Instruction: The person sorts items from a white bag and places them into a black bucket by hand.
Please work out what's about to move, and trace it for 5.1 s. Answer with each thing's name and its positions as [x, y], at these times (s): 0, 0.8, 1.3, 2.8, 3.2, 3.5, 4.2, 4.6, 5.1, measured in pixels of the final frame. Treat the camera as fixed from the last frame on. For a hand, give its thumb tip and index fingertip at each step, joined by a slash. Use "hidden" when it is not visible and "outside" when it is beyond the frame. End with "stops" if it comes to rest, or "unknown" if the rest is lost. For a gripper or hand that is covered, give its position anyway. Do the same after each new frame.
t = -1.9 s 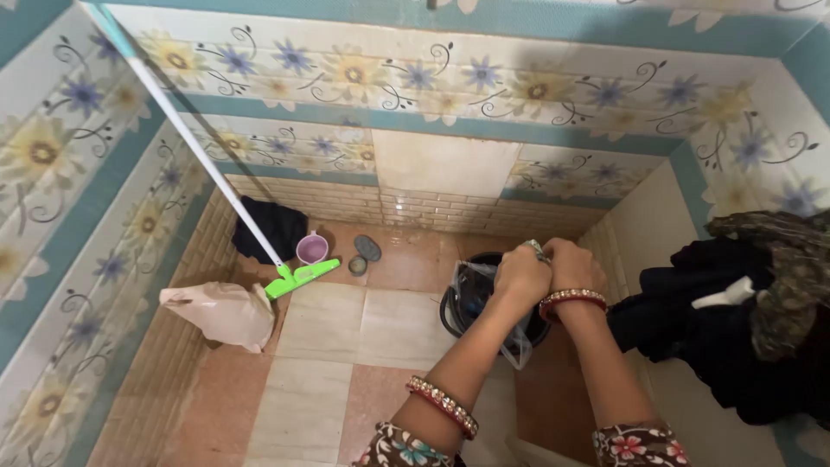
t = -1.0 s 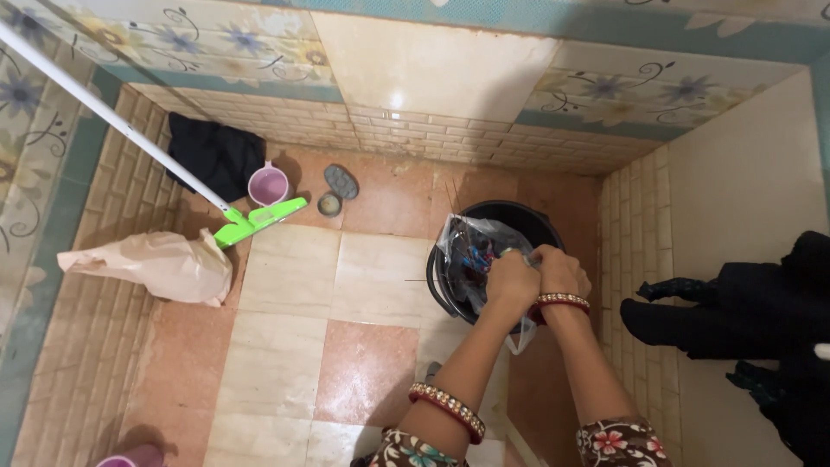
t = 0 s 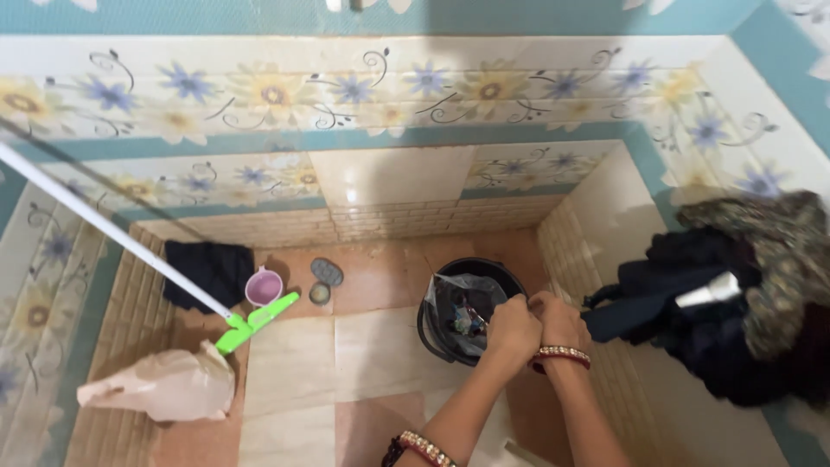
left hand: [526, 314]/[525, 308] [603, 434]/[611, 426] outside outside outside outside outside outside outside
right hand: [539, 313]/[533, 305] [609, 429]/[613, 415] outside outside outside outside outside outside outside

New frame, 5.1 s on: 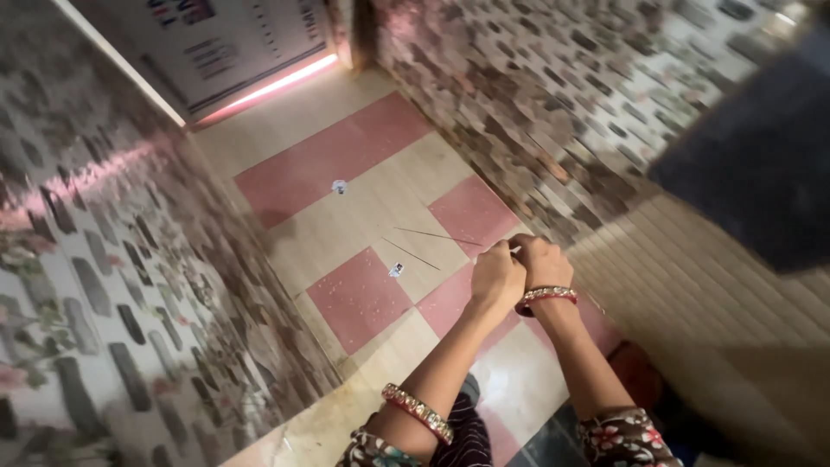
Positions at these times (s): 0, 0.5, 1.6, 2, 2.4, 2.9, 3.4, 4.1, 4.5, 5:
blue-white shampoo sachet: [397, 270] [397, 270] [397, 270] [345, 273] [347, 276] [355, 248] [383, 210] [410, 376] outside outside
left hand: [511, 257]/[510, 248] [447, 239]/[446, 236] [376, 269]/[377, 272] [366, 273]/[366, 276] [364, 276]/[362, 276] [369, 249]/[369, 251] [398, 215]/[392, 219] [386, 308]/[371, 305] outside outside
right hand: [513, 257]/[510, 243] [452, 241]/[448, 230] [378, 270]/[376, 263] [369, 272]/[360, 265] [364, 269]/[363, 264] [377, 248]/[378, 240] [399, 207]/[401, 195] [376, 267]/[363, 253] [310, 426]/[299, 406] outside

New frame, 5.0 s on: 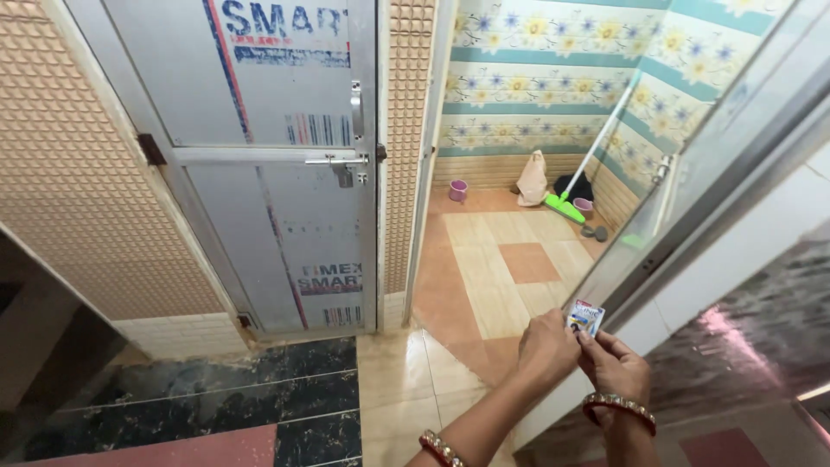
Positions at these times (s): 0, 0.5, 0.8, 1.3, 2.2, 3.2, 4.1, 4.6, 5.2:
blue-white shampoo sachet: [585, 319] [563, 249] [559, 230] [552, 199] [586, 172] [623, 142] [661, 145] [676, 172] [670, 194]
left hand: [572, 327]/[562, 326] [554, 259]/[550, 259] [547, 241]/[543, 243] [530, 199]/[530, 200] [577, 175]/[571, 177] [612, 143]/[609, 145] [649, 143]/[647, 146] [672, 166]/[665, 171] [655, 174]/[654, 178]
right hand: [586, 332]/[585, 328] [566, 260]/[568, 258] [563, 238]/[564, 237] [555, 203]/[557, 205] [587, 174]/[589, 176] [624, 145]/[624, 146] [660, 150]/[664, 153] [673, 182]/[675, 183] [671, 197]/[672, 198]

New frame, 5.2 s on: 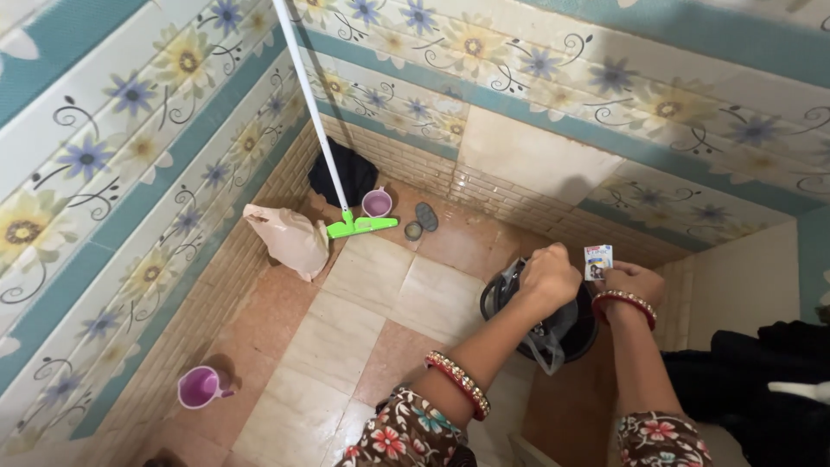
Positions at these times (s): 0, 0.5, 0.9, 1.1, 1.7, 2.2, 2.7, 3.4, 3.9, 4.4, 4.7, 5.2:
blue-white shampoo sachet: [598, 262] [565, 279] [555, 298] [553, 300] hidden hidden hidden hidden hidden hidden hidden hidden
left hand: [566, 270]/[562, 263] [568, 297]/[563, 296] [557, 313]/[554, 313] [554, 314]/[553, 315] [575, 323]/[569, 323] [598, 360]/[597, 352] outside outside outside outside outside outside
right hand: [607, 271]/[606, 266] [570, 293]/[572, 292] [561, 308]/[562, 306] [559, 310]/[559, 309] [575, 318]/[575, 317] [600, 346]/[604, 346] outside outside outside outside outside outside

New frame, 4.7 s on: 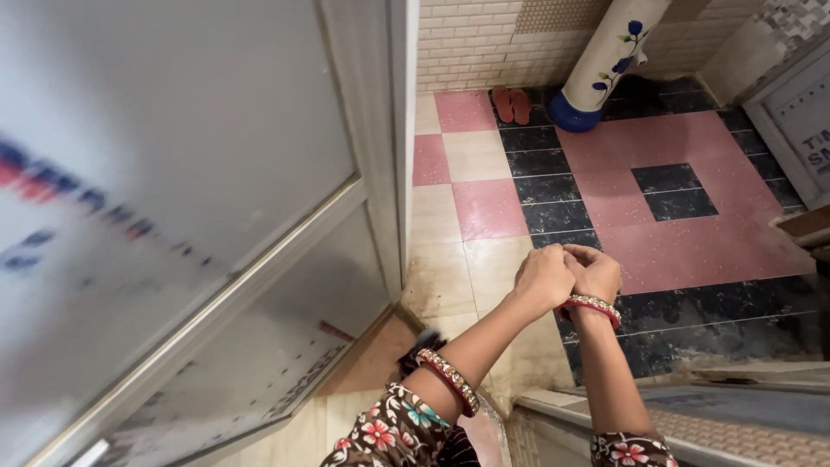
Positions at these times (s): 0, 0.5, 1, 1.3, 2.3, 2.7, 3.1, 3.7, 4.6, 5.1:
blue-white shampoo sachet: hidden hidden [184, 46] [184, 46] [184, 46] [184, 46] [184, 46] [184, 46] [184, 46] [199, 96]
left hand: [565, 258]/[561, 258] [584, 107]/[579, 111] outside outside outside outside outside outside [213, 80]/[212, 83] [231, 99]/[230, 100]
right hand: [566, 252]/[570, 249] [582, 110]/[583, 108] outside outside outside outside outside outside [214, 82]/[206, 82] [221, 98]/[208, 95]

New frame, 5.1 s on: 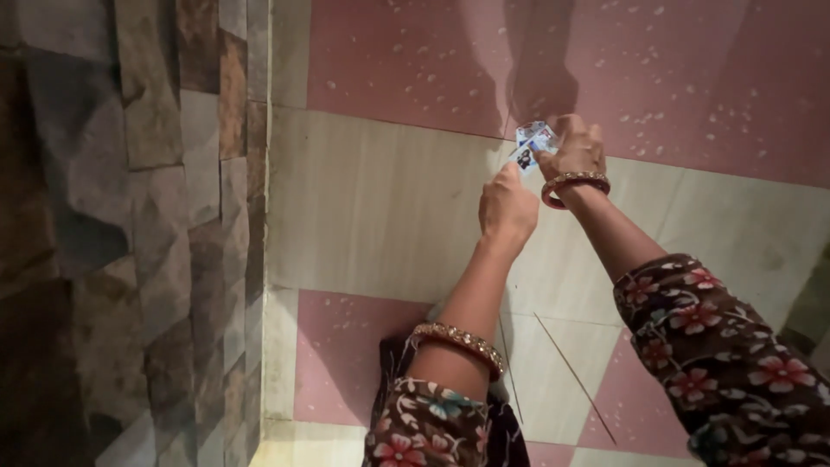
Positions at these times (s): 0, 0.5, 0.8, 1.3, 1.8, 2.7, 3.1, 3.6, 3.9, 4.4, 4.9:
blue-white shampoo sachet: [534, 144] [510, 149] [523, 144] outside hidden hidden hidden hidden hidden hidden hidden
left hand: [517, 187]/[518, 177] [520, 178]/[517, 168] [534, 178]/[530, 165] [748, 234]/[727, 215] unknown
right hand: [537, 155]/[560, 128] [531, 154]/[542, 147] [539, 155]/[551, 152] [749, 199]/[771, 199] unknown

